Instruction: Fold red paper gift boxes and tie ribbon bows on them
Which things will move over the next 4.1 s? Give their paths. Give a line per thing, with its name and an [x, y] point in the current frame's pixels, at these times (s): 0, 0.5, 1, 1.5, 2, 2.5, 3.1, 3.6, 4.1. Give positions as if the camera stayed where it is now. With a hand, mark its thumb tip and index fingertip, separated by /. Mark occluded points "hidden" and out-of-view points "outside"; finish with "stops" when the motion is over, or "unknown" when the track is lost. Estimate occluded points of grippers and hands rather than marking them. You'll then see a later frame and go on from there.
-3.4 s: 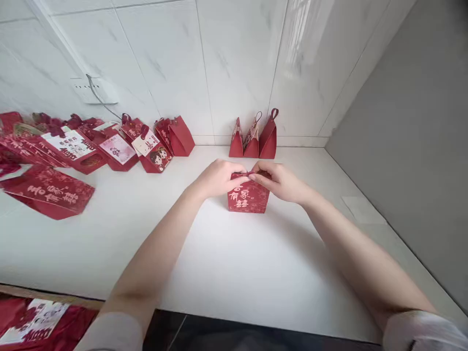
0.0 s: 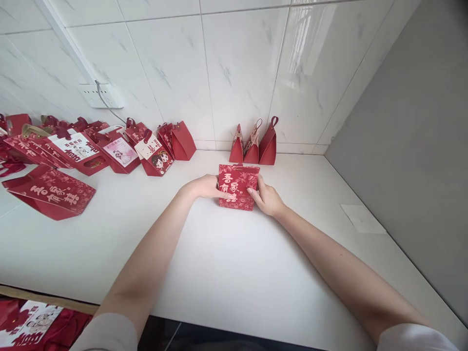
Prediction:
red floral gift box with gold characters: [238, 187] [241, 183] [248, 176] [248, 175] [250, 171] [251, 184] stops
left hand: [233, 197]/[231, 187] [235, 191]/[233, 191] [237, 186]/[237, 187] [238, 195]/[237, 185] [241, 197]/[235, 173] [239, 190]/[239, 187] [239, 188]/[239, 184] stops
right hand: [249, 189]/[251, 170] [251, 187]/[254, 184] [256, 183]/[257, 181] [257, 182]/[256, 180] [263, 174]/[263, 183] [267, 173]/[258, 187] [264, 177]/[262, 187] stops

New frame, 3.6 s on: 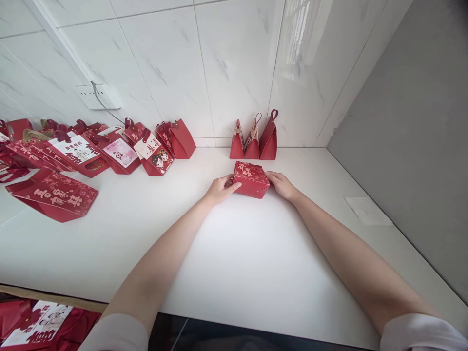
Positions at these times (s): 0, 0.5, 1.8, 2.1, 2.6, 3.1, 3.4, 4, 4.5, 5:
red floral gift box with gold characters: [251, 179] [251, 180] [250, 180] [250, 180] [250, 180] [250, 180] [250, 180] [250, 167] [241, 171] [243, 169]
left hand: [240, 184]/[240, 178] [240, 183]/[240, 177] [233, 176]/[240, 177] [233, 175]/[240, 176] [233, 175]/[240, 176] [233, 175]/[240, 177] [233, 175]/[240, 176] [230, 175]/[237, 168] [233, 177]/[229, 172] [232, 178]/[230, 177]
right hand: [265, 172]/[263, 182] [265, 172]/[264, 183] [264, 173]/[265, 183] [265, 172]/[265, 183] [264, 172]/[264, 183] [264, 172]/[264, 183] [264, 173]/[264, 183] [264, 171]/[265, 176] [256, 182]/[257, 183] [258, 180]/[259, 179]

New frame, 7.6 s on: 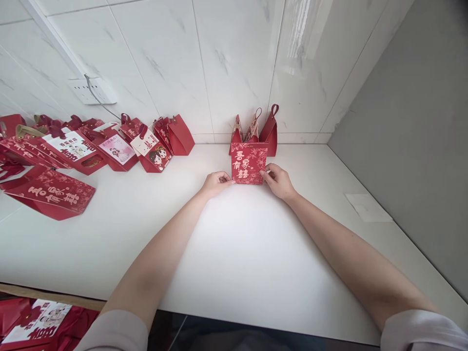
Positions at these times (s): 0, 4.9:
left hand: [236, 183]/[230, 182] [168, 227]/[174, 233]

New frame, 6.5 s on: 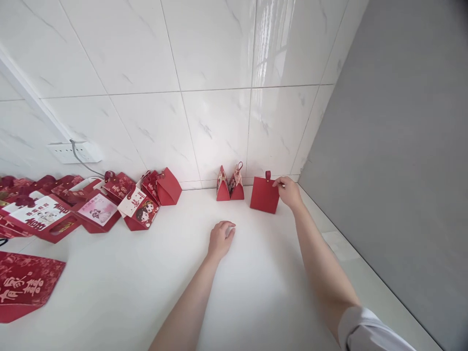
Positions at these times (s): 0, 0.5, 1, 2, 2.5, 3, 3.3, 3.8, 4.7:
plain red gift box with window and ribbon loop: [265, 194] [249, 228] [257, 219] [231, 210] [245, 217] [245, 216] [247, 214] [248, 216] [240, 212]
left hand: [233, 229]/[236, 227] [253, 246]/[245, 219] [244, 237]/[242, 220] [236, 222]/[243, 222] unknown
right hand: [279, 185]/[274, 186] [256, 234]/[257, 217] [267, 225]/[260, 221] [270, 223]/[258, 223] [266, 231]/[256, 224] [265, 229]/[255, 226] [264, 234]/[258, 220] [263, 238]/[258, 216] [266, 228]/[258, 228]

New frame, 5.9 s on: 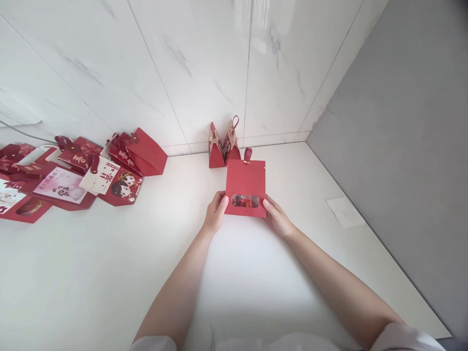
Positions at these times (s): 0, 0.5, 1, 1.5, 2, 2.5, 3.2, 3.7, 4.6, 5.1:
plain red gift box with window and ribbon loop: [246, 188] [243, 188] [237, 202] [242, 218] [243, 221] [242, 225] [241, 227] stops
left hand: [226, 198]/[231, 195] [228, 199]/[228, 197] [219, 202]/[221, 191] [242, 204]/[239, 200] [241, 203]/[240, 202] [235, 210]/[233, 214] [229, 214]/[234, 214] [236, 214]/[232, 219] [232, 213]/[225, 221] [228, 216]/[229, 223]
right hand: [263, 199]/[253, 189] [265, 196]/[258, 183] [258, 210]/[256, 190] [250, 206]/[245, 204] [249, 204]/[248, 206] [247, 210]/[243, 213] [251, 211]/[243, 215] [245, 216]/[243, 219] [241, 217]/[245, 216] [247, 220]/[242, 220]

